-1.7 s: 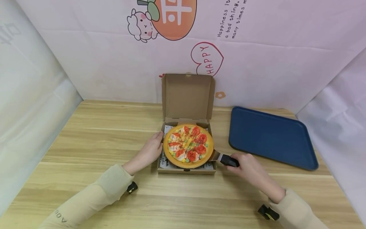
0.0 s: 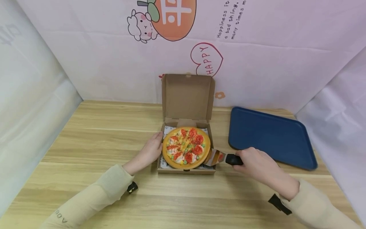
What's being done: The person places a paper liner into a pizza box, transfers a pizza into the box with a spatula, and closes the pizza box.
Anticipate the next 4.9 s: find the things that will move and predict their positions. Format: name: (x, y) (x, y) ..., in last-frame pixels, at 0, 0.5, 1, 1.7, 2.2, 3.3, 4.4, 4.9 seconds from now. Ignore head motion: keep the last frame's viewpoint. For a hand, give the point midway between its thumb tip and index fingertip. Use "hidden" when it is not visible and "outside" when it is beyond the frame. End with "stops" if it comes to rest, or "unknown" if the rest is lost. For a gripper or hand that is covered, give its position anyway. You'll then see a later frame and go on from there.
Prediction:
metal spatula with black handle: (222, 158) (230, 160) (237, 160) (246, 160) (246, 160) (248, 156) (270, 144) (281, 141)
right hand: (240, 167) (248, 168) (255, 169) (264, 170) (261, 170) (260, 165) (281, 152) (290, 150)

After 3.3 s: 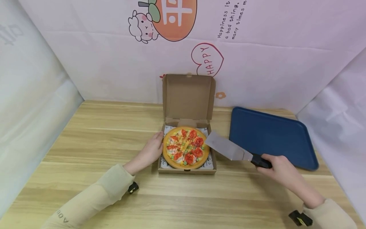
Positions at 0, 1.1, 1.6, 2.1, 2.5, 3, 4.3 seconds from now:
metal spatula with black handle: (249, 156) (271, 145) (282, 141) (287, 141) (287, 142) stops
right hand: (261, 165) (282, 152) (292, 150) (298, 150) (299, 151) (296, 154) (291, 140)

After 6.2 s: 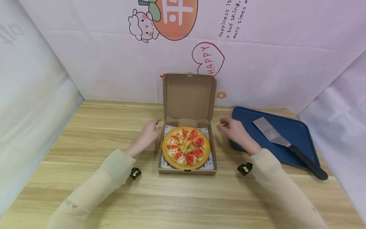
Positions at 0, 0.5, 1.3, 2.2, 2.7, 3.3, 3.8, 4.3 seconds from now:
cardboard pizza box: (188, 124) (188, 124) (188, 124) (188, 124) (189, 126) (189, 134) (189, 139) (189, 141)
left hand: (165, 123) (164, 114) (168, 110) (169, 112) (169, 121) (167, 125) (167, 129) (171, 133)
right hand: (222, 122) (217, 113) (215, 113) (214, 114) (214, 122) (215, 126) (215, 130) (216, 137)

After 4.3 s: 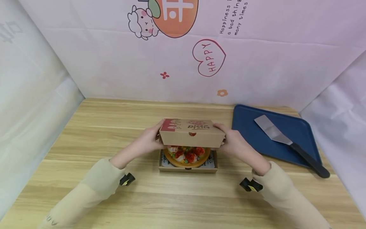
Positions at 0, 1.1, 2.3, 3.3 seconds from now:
left hand: (171, 132) (172, 146) (173, 157) (172, 156)
right hand: (217, 136) (213, 148) (212, 159) (213, 158)

